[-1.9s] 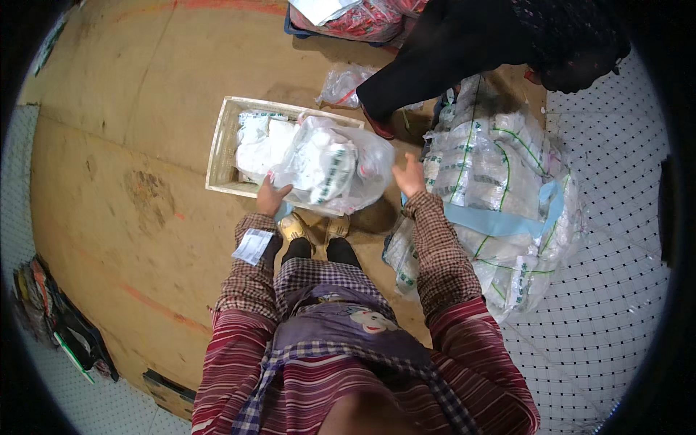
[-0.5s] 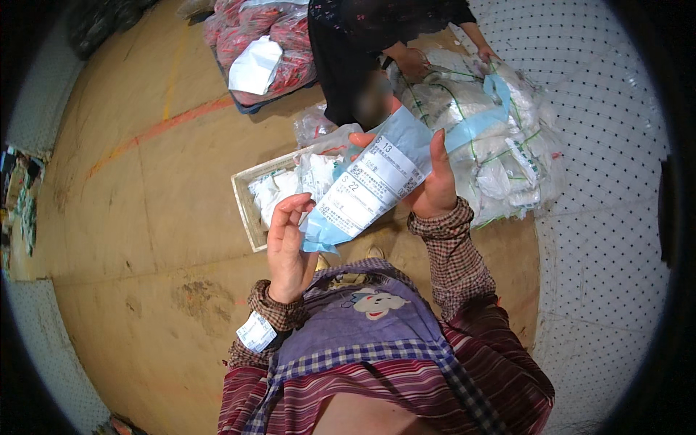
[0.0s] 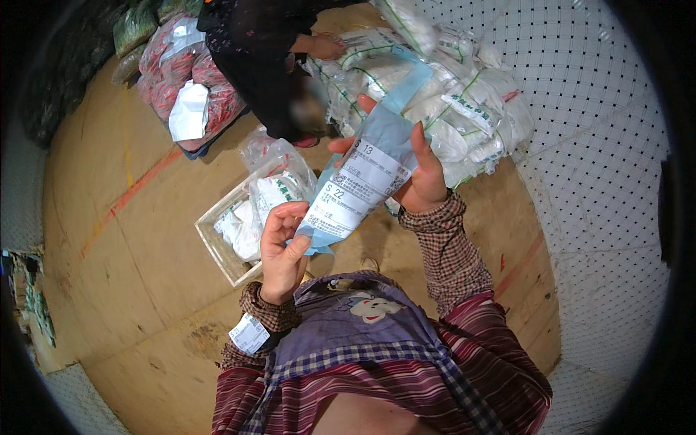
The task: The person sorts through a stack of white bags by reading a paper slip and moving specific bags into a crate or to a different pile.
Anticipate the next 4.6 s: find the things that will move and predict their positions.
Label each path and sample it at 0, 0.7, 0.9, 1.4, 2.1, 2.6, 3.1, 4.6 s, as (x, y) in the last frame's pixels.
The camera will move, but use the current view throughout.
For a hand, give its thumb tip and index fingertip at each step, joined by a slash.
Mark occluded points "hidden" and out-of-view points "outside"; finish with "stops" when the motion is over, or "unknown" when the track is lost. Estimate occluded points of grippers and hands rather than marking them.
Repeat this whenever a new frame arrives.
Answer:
blue paper strip with white labels: (359, 183) (410, 237) (424, 249) (450, 175) (347, 222) (259, 300) (134, 326) (75, 156)
left hand: (307, 239)/(301, 204) (368, 305)/(364, 298) (348, 303)/(343, 295) (429, 211)/(429, 191) (347, 249)/(333, 244) (275, 324)/(246, 303) (171, 361)/(159, 343) (62, 235)/(66, 228)
right hand: (429, 119)/(360, 102) (425, 272)/(412, 275) (434, 260)/(416, 260) (481, 153)/(445, 145) (410, 196)/(407, 194) (258, 245)/(256, 287) (100, 276)/(107, 298) (94, 97)/(87, 106)

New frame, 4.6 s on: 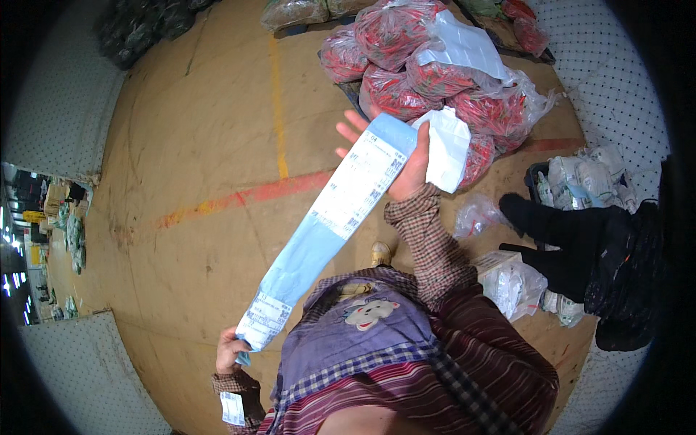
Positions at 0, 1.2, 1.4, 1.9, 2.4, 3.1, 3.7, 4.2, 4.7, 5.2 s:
blue paper strip with white labels: (324, 226) (337, 164) (337, 167) (418, 190) (488, 343) (484, 332) (526, 189) (560, 153) (584, 126) (598, 140)
left hand: (248, 349)/(255, 331) (243, 284)/(252, 267) (242, 281)/(251, 264) (259, 215)/(280, 172) (477, 361)/(493, 349) (489, 334)/(495, 327) (525, 217)/(530, 217) (561, 158)/(563, 156) (585, 134)/(581, 134) (594, 136)/(591, 137)
right hand: (435, 120)/(374, 106) (475, 55)/(396, 24) (477, 58)/(398, 26) (555, 165)/(489, 93) (529, 349)/(515, 320) (434, 360)/(432, 357) (535, 212)/(537, 209) (565, 156)/(563, 152) (589, 134)/(588, 131) (603, 142)/(600, 143)

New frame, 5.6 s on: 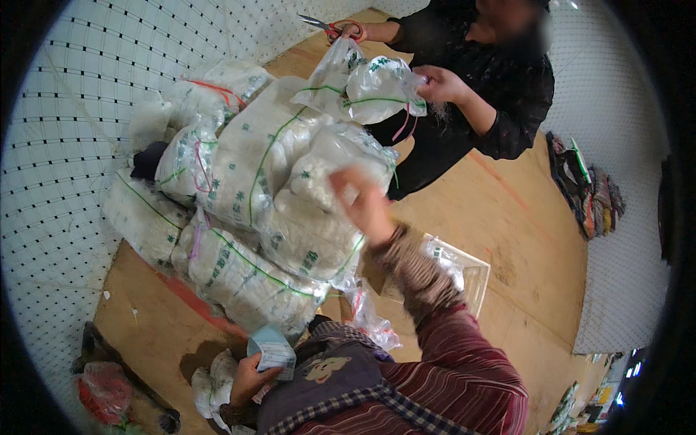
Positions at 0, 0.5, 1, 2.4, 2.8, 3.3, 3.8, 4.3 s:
blue paper strip with white labels: (272, 352) (241, 340) (173, 330) (101, 275) (106, 257) (117, 262) (130, 283) (137, 320)
medium white bag with green stripe and pink tie: (187, 161) (187, 161) (187, 161) (188, 167) (185, 172) (181, 179) stops
left hand: (280, 368)/(277, 358) (248, 360)/(244, 351) (169, 348)/(171, 338) (98, 284)/(103, 280) (99, 269)/(106, 265) (108, 261)/(115, 258) (122, 279)/(131, 280) (129, 317)/(137, 316)
right hand: (335, 192)/(333, 183) (318, 115)/(314, 113) (259, 319)/(260, 292) (220, 170)/(228, 169) (226, 202)/(235, 200) (165, 302)/(178, 301) (142, 330)/(151, 334) (160, 360)/(159, 359)

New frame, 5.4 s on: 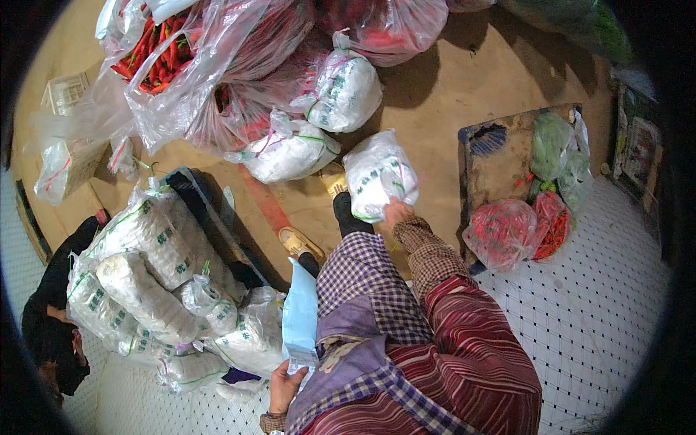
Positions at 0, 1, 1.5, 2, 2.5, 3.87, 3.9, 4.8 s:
blue paper strip with white labels: (300, 321) (297, 343) (249, 339) (222, 373) (219, 375) (223, 374) (226, 374) (260, 380)
small tied white bag: (380, 174) (347, 99) (342, 92) (342, 92) hidden hidden hidden hidden
medium white bag with green stripe and pink tie: (191, 370) (191, 370) (191, 370) (191, 370) (191, 370) (188, 379) (189, 378) (199, 349)
left hand: (305, 371)/(303, 365) (315, 368)/(310, 356) (268, 364)/(265, 353) (231, 384)/(230, 375) (222, 383)/(223, 375) (226, 382)/(235, 374) (230, 382)/(239, 374) (261, 388)/(268, 377)
right hand: (389, 217)/(390, 210) (343, 127)/(353, 125) (285, 198)/(286, 182) (175, 278)/(166, 267) (145, 281)/(121, 259) (166, 384)/(155, 384) (169, 385)/(157, 384) (188, 342)/(177, 336)

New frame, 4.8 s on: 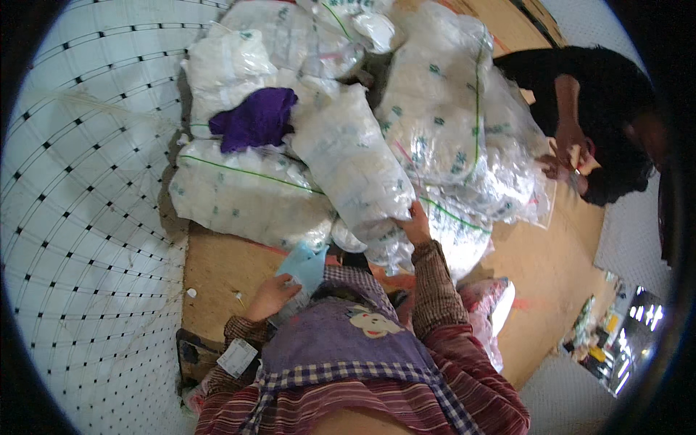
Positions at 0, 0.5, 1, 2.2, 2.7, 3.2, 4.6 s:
blue paper strip with white labels: (300, 277) (312, 274) (308, 275) (297, 278) (293, 272) (304, 265) (312, 183)
medium white bag with green stripe and pink tie: (353, 161) (356, 166) (358, 164) (337, 131) stops
square white packet: (231, 60) (231, 60) (231, 60) (243, 103) (255, 47) stops
left hand: (300, 288)/(290, 279) (317, 284)/(304, 271) (308, 286)/(291, 273) (294, 300)/(287, 298) (283, 290)/(277, 286) (284, 289)/(280, 288) (317, 224)/(299, 184)
right hand: (391, 218)/(402, 201) (392, 226)/(410, 213) (381, 220)/(401, 188) (262, 99)/(264, 78) (331, 40)/(357, 24) (323, 6)/outside (347, 142)/(348, 138)

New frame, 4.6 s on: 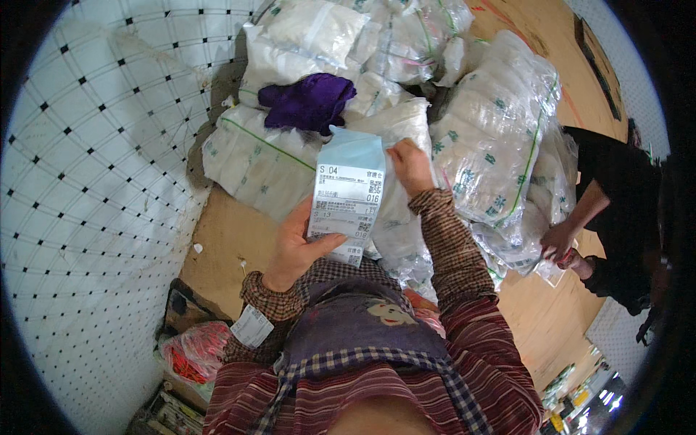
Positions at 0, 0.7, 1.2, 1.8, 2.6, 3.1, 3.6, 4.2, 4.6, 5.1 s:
blue paper strip with white labels: (348, 196) (300, 244) (311, 249) (285, 248) (376, 296) (532, 333) (502, 344) (389, 359) (433, 356) (452, 288)
flat translucent white packet: hidden (344, 184) (347, 192) (359, 185) (482, 354) (586, 313) hidden hidden hidden hidden
left hand: (343, 238)/(334, 193) (292, 288)/(294, 271) (309, 276)/(309, 253) (279, 279)/(281, 260) (374, 302)/(379, 268) (517, 351)/(540, 317) (465, 376)/(481, 355) (374, 373)/(386, 356) (418, 360)/(434, 346) (453, 307)/(454, 296)
right hand: (391, 154)/(393, 150) (354, 200)/(354, 190) (352, 200)/(346, 203) (363, 223)/(356, 194) (498, 342)/(489, 331) (586, 325)/(584, 316) (536, 328)/(529, 321) (436, 355)/(424, 347) (433, 368)/(455, 364) (547, 228)/(550, 221)

